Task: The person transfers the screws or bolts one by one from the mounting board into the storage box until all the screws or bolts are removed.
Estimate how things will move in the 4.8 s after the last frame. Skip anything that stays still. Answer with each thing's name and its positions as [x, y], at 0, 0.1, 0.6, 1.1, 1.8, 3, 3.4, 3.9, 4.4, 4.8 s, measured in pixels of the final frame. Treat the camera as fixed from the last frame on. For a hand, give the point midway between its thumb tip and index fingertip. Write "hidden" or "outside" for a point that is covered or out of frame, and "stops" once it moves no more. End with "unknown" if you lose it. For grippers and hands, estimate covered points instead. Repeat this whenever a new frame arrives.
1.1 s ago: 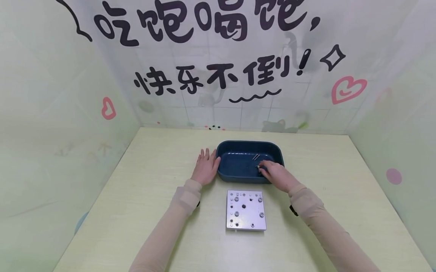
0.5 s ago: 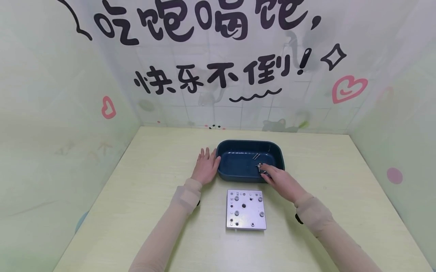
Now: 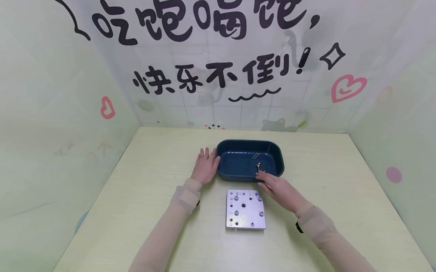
right hand: [251, 181] [250, 183] [247, 196] [243, 210] [243, 224] [245, 223] [245, 221] [250, 205] [255, 184] [255, 176]

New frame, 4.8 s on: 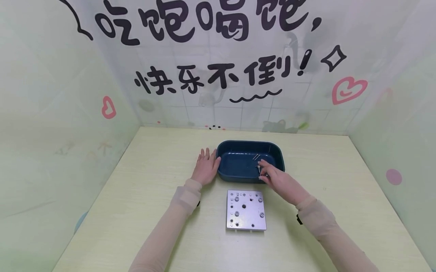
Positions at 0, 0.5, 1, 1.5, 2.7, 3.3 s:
right hand: [255, 177] [253, 167] stops

